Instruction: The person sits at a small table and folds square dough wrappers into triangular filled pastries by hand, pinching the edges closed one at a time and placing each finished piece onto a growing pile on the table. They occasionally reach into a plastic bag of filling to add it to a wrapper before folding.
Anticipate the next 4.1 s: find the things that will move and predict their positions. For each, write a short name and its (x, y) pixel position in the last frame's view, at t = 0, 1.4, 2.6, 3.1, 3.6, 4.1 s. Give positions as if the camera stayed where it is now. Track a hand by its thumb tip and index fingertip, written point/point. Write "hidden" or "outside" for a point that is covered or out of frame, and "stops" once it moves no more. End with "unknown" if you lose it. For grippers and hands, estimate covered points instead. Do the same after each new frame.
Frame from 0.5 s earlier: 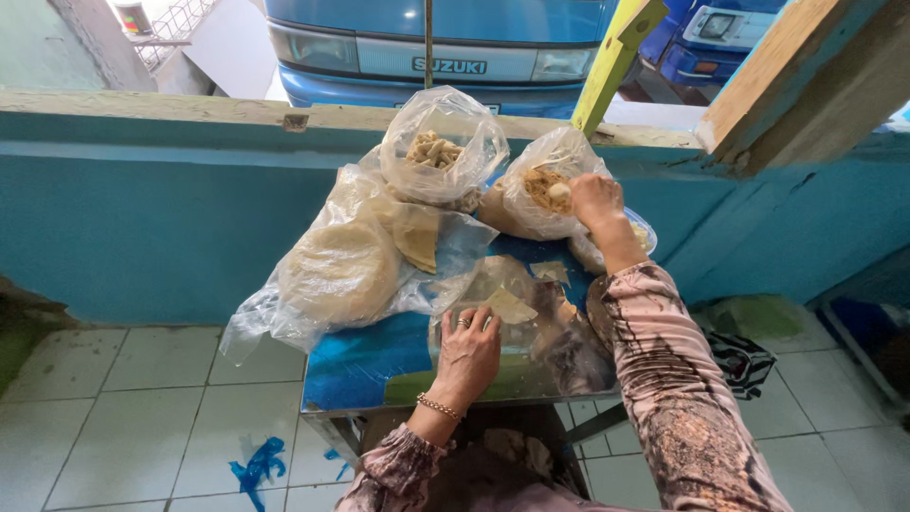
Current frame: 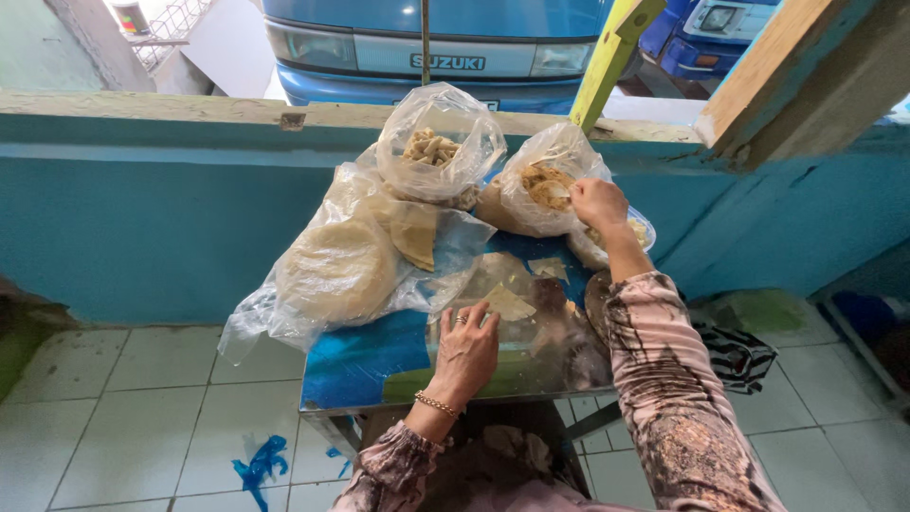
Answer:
thin dough wrapper: (508, 304) (511, 297) (507, 303) (497, 297) (501, 297) (493, 292)
left hand: (492, 333)/(495, 316) (482, 310)/(488, 298) (494, 305)/(493, 299) (489, 308)/(489, 308) (488, 301)/(489, 299) (501, 303)/(496, 298)
right hand: (569, 184)/(571, 191) (547, 286)/(545, 284) (511, 303)/(519, 292) (504, 316)/(501, 307) (506, 305)/(504, 291) (493, 301)/(490, 290)

